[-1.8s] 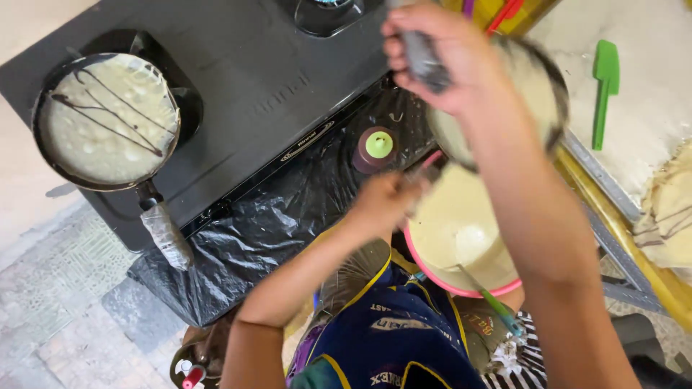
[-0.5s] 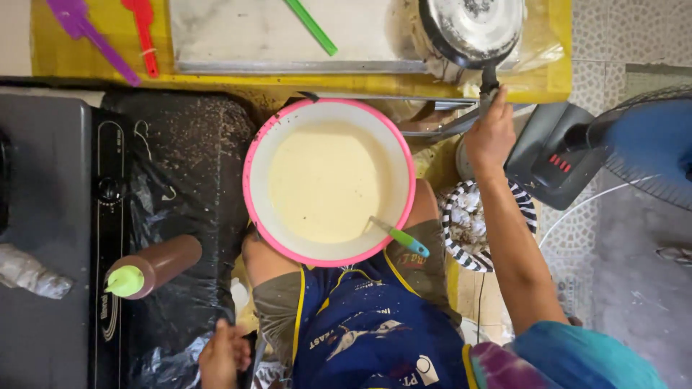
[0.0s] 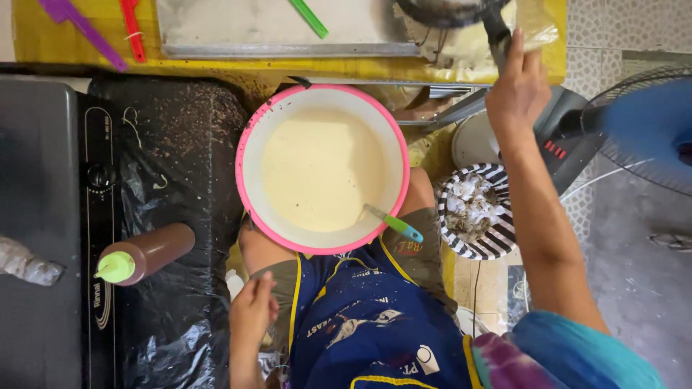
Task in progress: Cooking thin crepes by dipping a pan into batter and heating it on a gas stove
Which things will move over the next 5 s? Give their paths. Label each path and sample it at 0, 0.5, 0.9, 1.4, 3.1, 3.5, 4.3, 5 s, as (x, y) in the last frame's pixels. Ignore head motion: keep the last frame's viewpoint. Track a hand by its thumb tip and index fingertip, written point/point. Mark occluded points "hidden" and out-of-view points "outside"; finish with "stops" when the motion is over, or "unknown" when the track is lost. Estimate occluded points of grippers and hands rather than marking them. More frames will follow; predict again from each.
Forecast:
black frying pan with wrapped handle: (452, 5) (77, 176) (32, 349) (287, 224) (246, 163) (405, 188) (453, 216) (154, 174)
chocolate squeeze bottle with green cap: (147, 254) (142, 250) (139, 247) (332, 250) (122, 236) stops
green spatula: (308, 17) (308, 17) (308, 17) hidden hidden (459, 195) (524, 210) (273, 218)
left hand: (267, 275)/(276, 288) (301, 271)/(272, 244) outside (298, 305)/(299, 321) (275, 270)/(276, 289) (375, 267)/(368, 281) (405, 282)/(392, 294) (230, 274)/(238, 289)
right hand: (513, 70)/(520, 31) (282, 235)/(258, 240) (153, 278)/(138, 208) (336, 270)/(317, 212) unknown

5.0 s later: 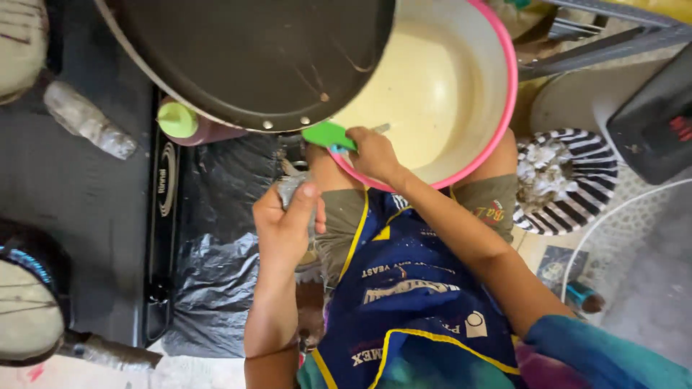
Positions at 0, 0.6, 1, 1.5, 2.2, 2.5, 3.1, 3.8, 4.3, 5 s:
black frying pan with wrapped handle: (249, 38) (388, 71) (365, 55) (312, 59) (345, 98) (354, 102) (383, 103) (370, 80) (416, 91) (435, 102)
green spatula: (337, 137) (431, 212) (451, 206) hidden hidden hidden hidden hidden hidden hidden
metal ladle with green handle: (373, 131) (373, 131) (373, 131) (373, 131) (449, 129) (466, 93) (477, 120) (465, 88) (462, 110) (480, 104)
left hand: (313, 181)/(317, 200) (378, 200)/(375, 215) (363, 193)/(363, 208) (337, 193)/(339, 209) (348, 200)/(340, 226) (348, 200)/(336, 217) (357, 169)/(354, 185) (363, 176)/(372, 194) (386, 160)/(386, 185) (394, 194)/(391, 211)
right hand: (354, 153)/(347, 135) (453, 205)/(427, 187) (477, 192)/(447, 176) outside (466, 152)/(471, 150) (508, 108)/(504, 107) (555, 173)/(547, 138) (539, 153)/(532, 124) (526, 176)/(522, 144) (536, 175)/(541, 140)

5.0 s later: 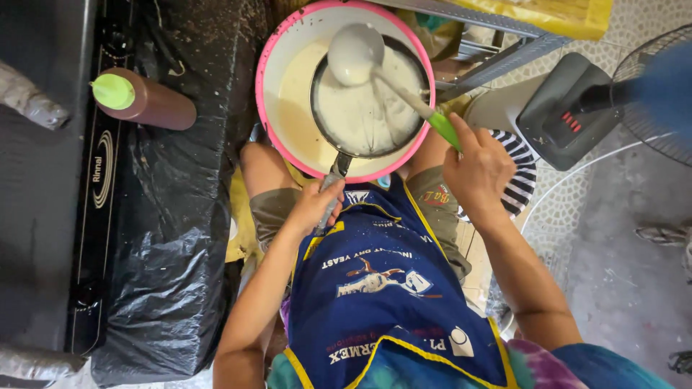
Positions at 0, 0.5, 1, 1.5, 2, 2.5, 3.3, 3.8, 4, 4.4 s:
black frying pan with wrapped handle: (370, 97) (338, 106) (313, 98) (290, 80) (303, 100) (335, 103) (335, 93) (326, 96) (302, 92) (283, 103)
black frying pan with wrapped handle: (38, 362) (38, 362) (38, 362) (38, 362) (38, 362) (38, 362) (38, 362) (38, 362) outside outside
metal ladle with green handle: (405, 95) (425, 125) (394, 153) (397, 158) (400, 163) (400, 163) (396, 156) (411, 161) stops
left hand: (343, 181)/(342, 200) (307, 187)/(308, 207) (266, 190)/(275, 215) (243, 191)/(249, 218) (264, 201)/(265, 221) (300, 200)/(292, 218) (278, 171)/(267, 170) (325, 182)/(319, 187) (312, 196)/(316, 204) (304, 209)/(303, 211)
right hand: (457, 149)/(454, 116) (458, 155)/(453, 137) (410, 167)/(409, 170) (413, 94)/(387, 90) (465, 119)/(456, 99) (428, 128)/(429, 107) (387, 183)/(396, 185) (156, 272)/(150, 261) (25, 341)/(56, 327) outside

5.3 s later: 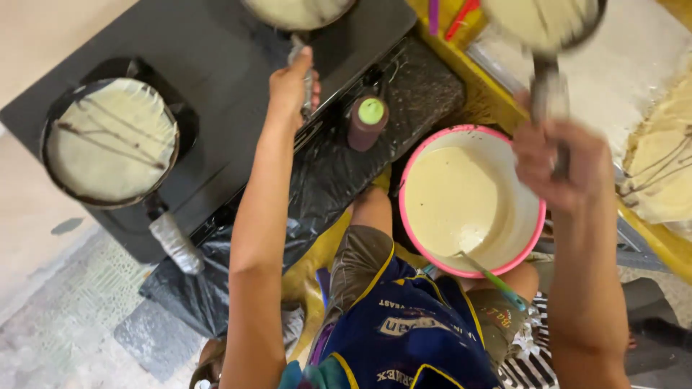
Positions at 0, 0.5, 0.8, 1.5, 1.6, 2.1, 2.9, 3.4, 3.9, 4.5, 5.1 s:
black frying pan with wrapped handle: (299, 5) outside stops
black frying pan with wrapped handle: (543, 13) (634, 148) outside (689, 180) (685, 179) (482, 97) (624, 77) (678, 133) outside (235, 101) (478, 215)
chocolate squeeze bottle with green cap: (368, 122) (368, 122) (368, 122) (368, 122) (368, 122) (368, 122) (368, 122) (368, 122) (368, 122) (368, 107) (541, 261)
thin crepe with chocolate stripes: (541, 13) (662, 142) outside outside outside outside (673, 167) (683, 164) (675, 178) stops
left hand: (311, 50)/(316, 76) (290, 69)/(300, 89) (327, 225)/(322, 254) (434, 244)/(425, 266) (443, 246)/(432, 266) (520, 261)/(496, 207) (602, 172)/(599, 155) (679, 155)/outside outside (307, 237)/(304, 239) (428, 270)/(416, 281)
right hand: (544, 130)/(519, 102) (620, 266)/(593, 229) (678, 242)/outside (655, 256)/(689, 240) (656, 254)/(691, 239) (521, 227)/(480, 230) (687, 167)/outside outside (688, 193)/outside (348, 140)/(392, 92) (508, 263)/(534, 238)

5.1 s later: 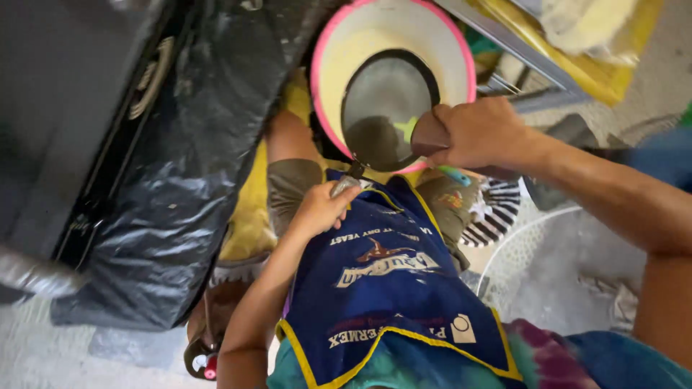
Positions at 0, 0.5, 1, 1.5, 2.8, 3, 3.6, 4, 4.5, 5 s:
black frying pan with wrapped handle: (390, 110) (410, 104) (5, 37) (298, 21) (550, 184) (563, 186) (354, 76) (334, 71) (366, 84) (386, 76)
chocolate squeeze bottle with green cap: (460, 140) (496, 162) (247, 13) (209, 22) stops
metal ladle with green handle: (452, 173) (452, 173) (452, 173) (452, 173) (452, 173) (452, 173) (452, 173) (443, 160) (462, 129) (460, 116)
left hand: (355, 188)/(347, 203) (371, 182)/(364, 194) (221, 196)/(216, 191) (307, 158)/(303, 163) (486, 206)/(469, 224) (459, 196)/(451, 223) (330, 183)/(327, 188) (325, 176)/(314, 184) (336, 156)/(320, 168) (349, 136)/(337, 150)
right hand: (428, 154)/(450, 118) (468, 171)/(485, 137) (233, 48)/outside outside (514, 239)/(510, 243) (527, 232)/(523, 235) (458, 10)/outside (415, 118)/(427, 101) (501, 148)/(496, 150) (507, 157)/(512, 134)

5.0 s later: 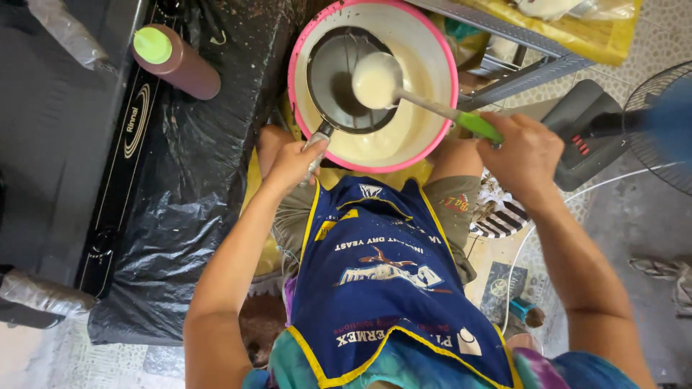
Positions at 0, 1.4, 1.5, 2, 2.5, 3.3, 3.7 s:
black frying pan with wrapped handle: (353, 81) (394, 88) (401, 89) (410, 93) (401, 86) (378, 94) (373, 82)
metal ladle with green handle: (432, 107) (432, 97) (434, 96) (444, 92) (428, 105) (425, 140) (412, 152)
left hand: (326, 144)/(319, 159) (367, 147)/(359, 162) (368, 156)/(359, 168) (369, 167)/(366, 179) (365, 165)/(364, 178) (314, 163)/(299, 148) (314, 154)/(300, 146)
right hand: (484, 141)/(484, 117) (468, 145)/(476, 121) (467, 143)/(476, 118) (483, 145)/(492, 117) (468, 153)/(472, 128) (446, 156)/(449, 148) (428, 162)/(428, 155)

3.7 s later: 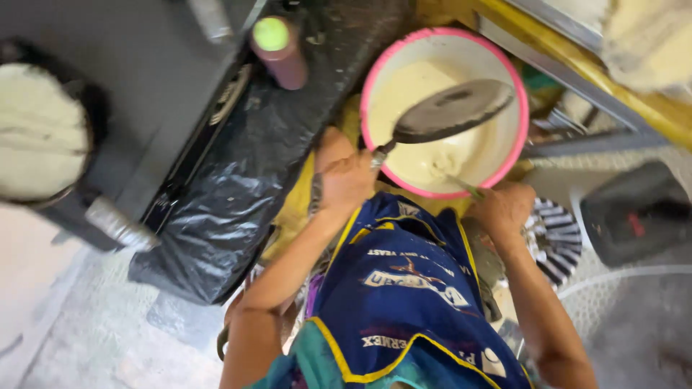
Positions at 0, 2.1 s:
black frying pan with wrapped handle: (35, 132) outside
metal ladle with green handle: (463, 185) (512, 174)
thin crepe with chocolate stripes: (35, 132) outside
right hand: (479, 198)/(480, 192) (666, 110)/(653, 80)

